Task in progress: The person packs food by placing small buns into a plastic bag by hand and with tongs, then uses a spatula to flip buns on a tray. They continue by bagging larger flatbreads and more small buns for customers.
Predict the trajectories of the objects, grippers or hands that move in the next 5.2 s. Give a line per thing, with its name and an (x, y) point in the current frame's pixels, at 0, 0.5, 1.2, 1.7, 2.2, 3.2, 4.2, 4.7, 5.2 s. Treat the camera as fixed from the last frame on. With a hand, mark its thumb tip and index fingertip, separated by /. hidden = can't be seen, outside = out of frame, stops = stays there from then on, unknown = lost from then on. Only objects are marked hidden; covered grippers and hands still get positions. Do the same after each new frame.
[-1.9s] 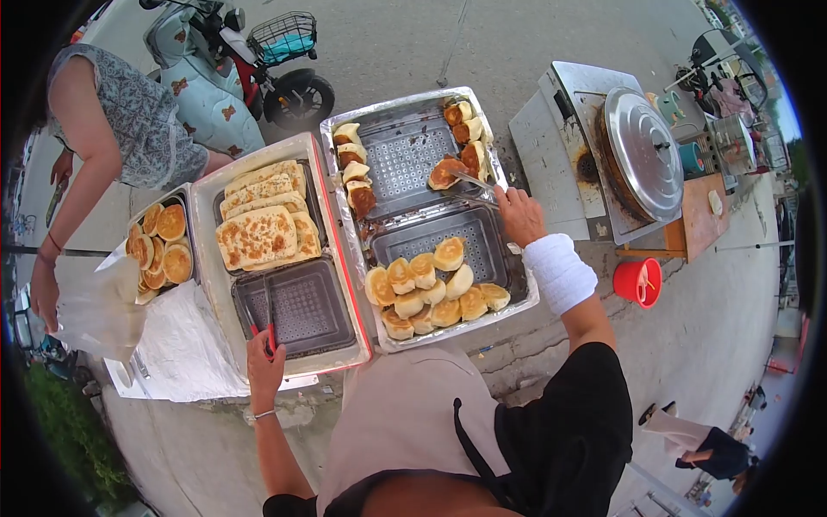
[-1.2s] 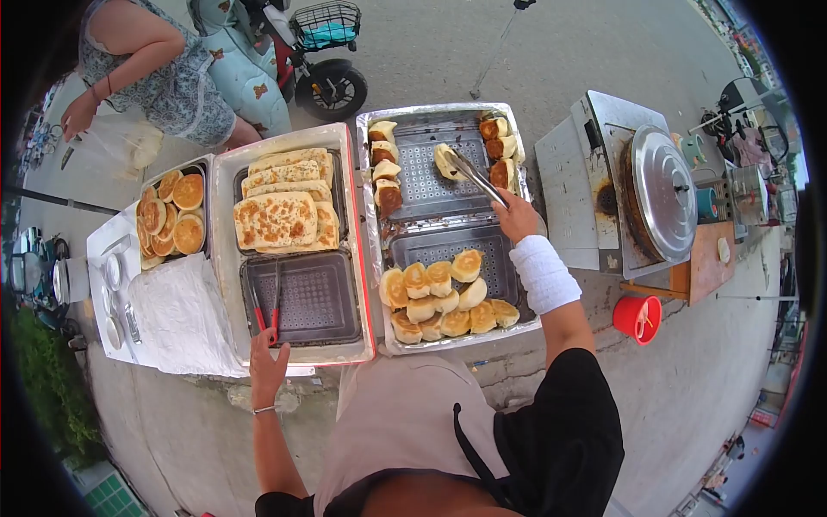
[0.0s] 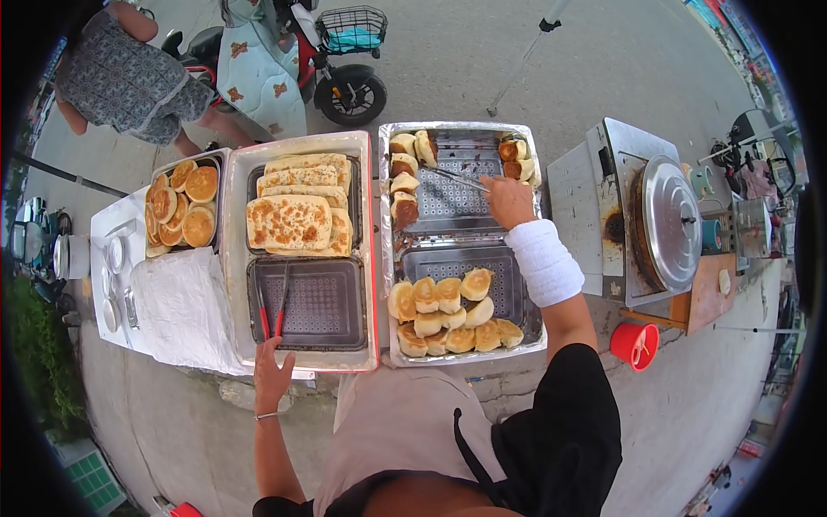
silver metal tongs: (457, 178) (446, 171) (446, 171) (490, 173) (553, 198) (531, 172) (443, 219) (461, 211) (471, 192)
clump of browned pan-fried buns: (516, 158) (516, 158) (516, 158) (516, 158) (516, 158) (515, 154) (428, 181) (430, 187) (430, 187)
left hand: (292, 356)/(280, 339) (292, 358)/(280, 340) (294, 356)/(282, 340) (294, 354)/(282, 339) (303, 345)/(293, 331) (302, 346)/(291, 331) (307, 341)/(296, 325) (312, 339)/(302, 322) (317, 336)/(310, 319)
right hand: (494, 194)/(486, 186) (476, 187)/(470, 173) (476, 187)/(471, 175) (516, 196)/(513, 181) (558, 232)/(571, 217) (537, 198)/(549, 186) (458, 224)/(434, 232) (468, 242)/(470, 240) (478, 223)/(485, 210)

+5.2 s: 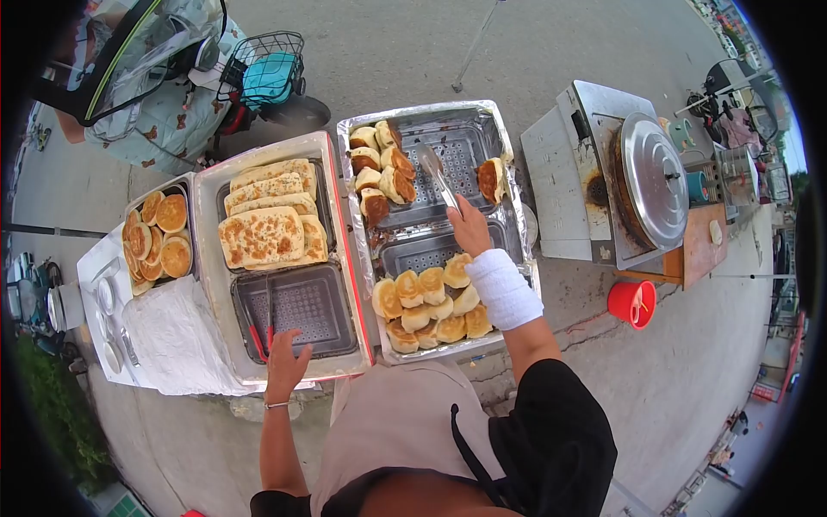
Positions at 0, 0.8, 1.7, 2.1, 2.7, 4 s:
silver metal tongs: (439, 178) (453, 229) (503, 206) (426, 169) (398, 183) (468, 419)
browned pan-fried bun: (491, 180) (491, 180) (479, 180) (390, 147) (379, 146) (379, 146)
left hand: (307, 349)/(296, 333) (306, 348)/(295, 332) (309, 348)/(299, 333) (310, 350)/(300, 335) (309, 364)/(295, 349) (457, 434)/(451, 436)
right hand: (451, 209)/(457, 194) (475, 256)/(478, 238) (513, 234)/(520, 220) (451, 200)/(446, 190) (426, 223)/(428, 197) (491, 447)/(490, 444)

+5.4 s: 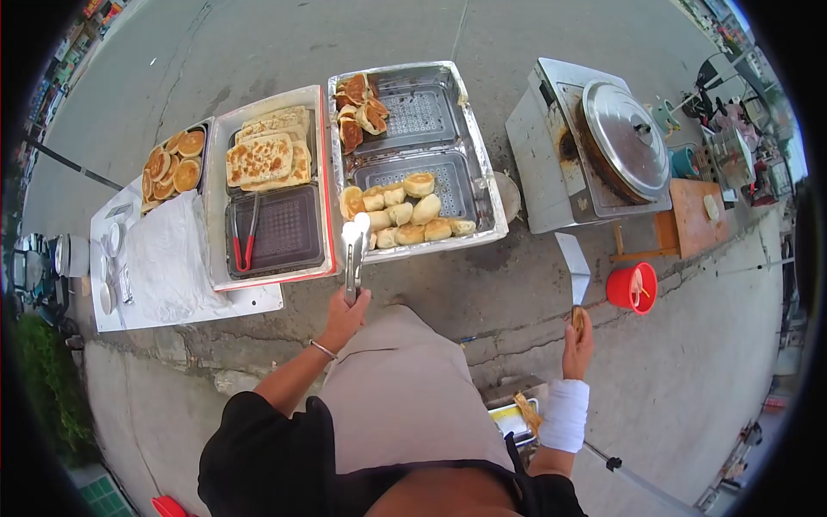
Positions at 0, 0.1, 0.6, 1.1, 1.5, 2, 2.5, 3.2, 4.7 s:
silver metal tongs: (354, 256) (340, 246) (319, 267) (332, 251) (328, 250) (327, 249) (326, 254) (319, 231) (305, 225)
wooden-handled metal spatula: (575, 278) (560, 230) (429, 82) (456, 98) (411, 82) (450, 105) (456, 110) (444, 81) (365, 75)
left hand: (367, 293)/(364, 298) (357, 279)/(356, 287) (347, 283)/(348, 287) (355, 265)/(361, 267) (351, 267)/(358, 269) (350, 267)/(357, 268) (350, 272)/(355, 272) (338, 254)/(346, 253) (322, 248)/(329, 247)
right hand: (571, 328)/(582, 312) (567, 275)/(575, 252) (460, 92)/(448, 82) (486, 95)/(474, 94) (438, 86)/(427, 83) (479, 105)/(465, 105) (483, 107)/(467, 104) (462, 84)/(457, 82) (400, 80)/(387, 70)

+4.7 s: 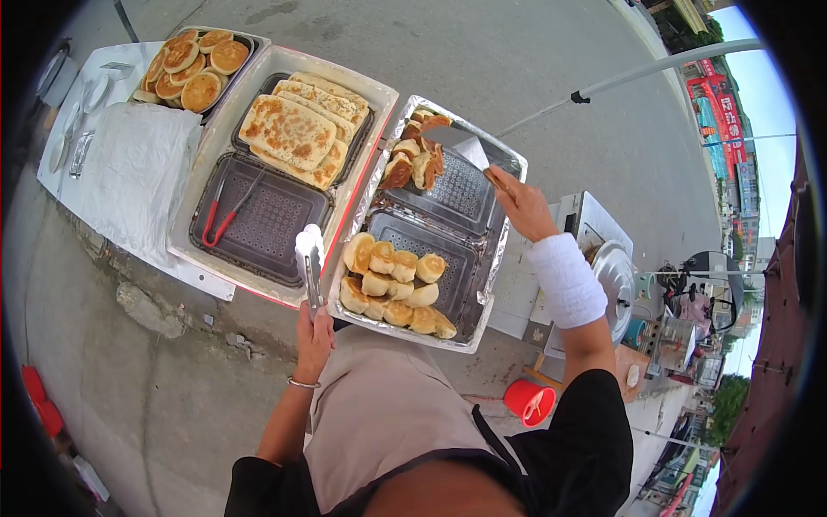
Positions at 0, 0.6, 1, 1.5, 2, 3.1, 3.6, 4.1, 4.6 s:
silver metal tongs: (311, 268) (289, 275) (299, 264) (324, 268) (347, 259) (337, 267) (347, 267) (450, 270) (543, 281)
wooden-handled metal spatula: (472, 154) (457, 59) (492, 122) (471, 226) (502, 224) (499, 251) (514, 249) (542, 304) (566, 347)
left hand: (320, 308)/(326, 305) (302, 310)/(309, 309) (312, 301)/(319, 297) (332, 307)/(336, 304) (350, 299)/(355, 297) (340, 306)/(345, 302) (351, 308)/(354, 303) (429, 302)/(425, 289) (528, 294)/(520, 283)
right hand: (502, 193)/(496, 169) (490, 85)/(475, 71) (528, 153)/(515, 135) (500, 251)/(490, 234) (521, 252)/(515, 240) (520, 279)/(513, 262) (538, 278)/(531, 263) (546, 340)/(531, 329) (558, 384)/(548, 373)

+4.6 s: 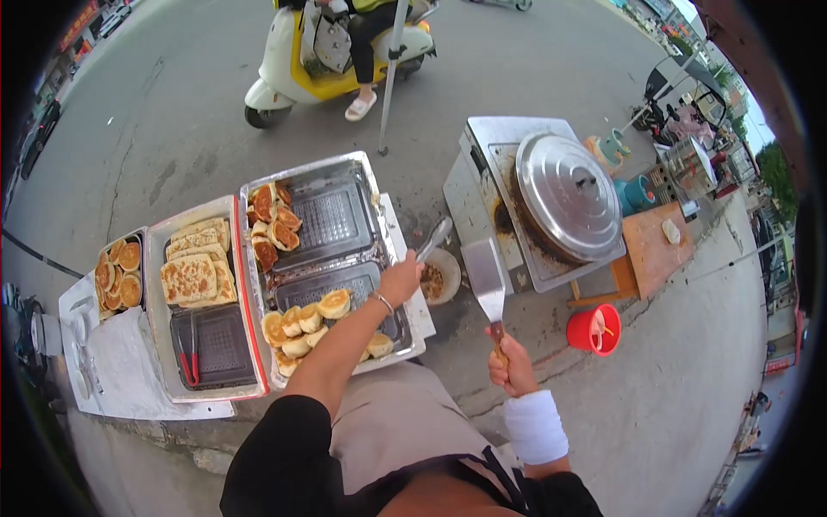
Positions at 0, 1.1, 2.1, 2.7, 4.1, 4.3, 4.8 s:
silver metal tongs: (432, 243) (277, 369) (425, 491) (452, 480) (219, 347) hidden hidden
wooden-handled metal spatula: (488, 292) (324, 310) (438, 468) (472, 491) stops
left hand: (423, 266)/(411, 262) (289, 401)/(289, 393) (379, 492)/(381, 488) (413, 486)/(412, 482) (226, 363)/(215, 350) (238, 344)/(227, 330) (416, 495)/(432, 486)
right hand: (507, 336)/(490, 331) (326, 395)/(321, 388) (404, 495)/(398, 481) (463, 489)/(463, 491) outside outside unknown

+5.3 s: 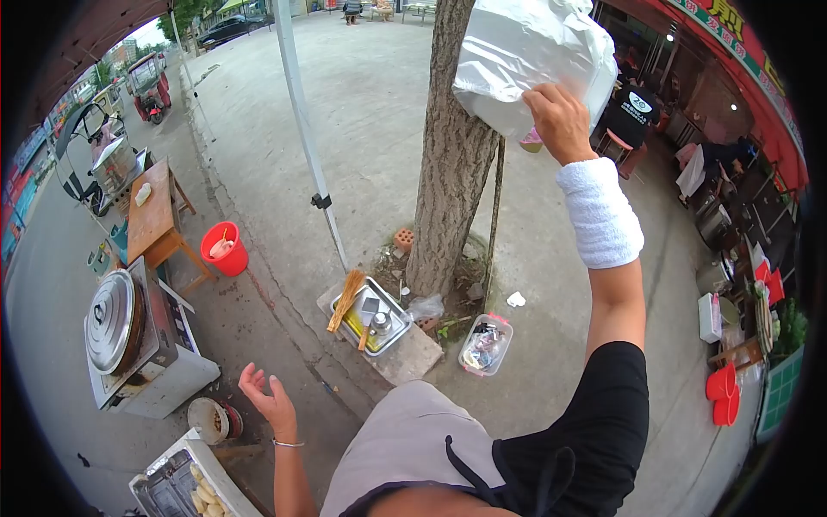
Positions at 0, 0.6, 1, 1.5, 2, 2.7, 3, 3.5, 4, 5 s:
clear plastic bag: (532, 67) (527, 68) (298, 350) (229, 506) outside outside outside outside outside outside
left hand: (271, 381)/(252, 366) (297, 375)/(281, 361) (275, 371)/(289, 360) outside outside outside outside outside outside outside
right hand: (528, 100)/(533, 94) (513, 135)/(522, 131) (308, 414)/(308, 408) (221, 473)/(234, 473) (204, 509)/(215, 512) outside outside outside outside (185, 505)/(173, 497)

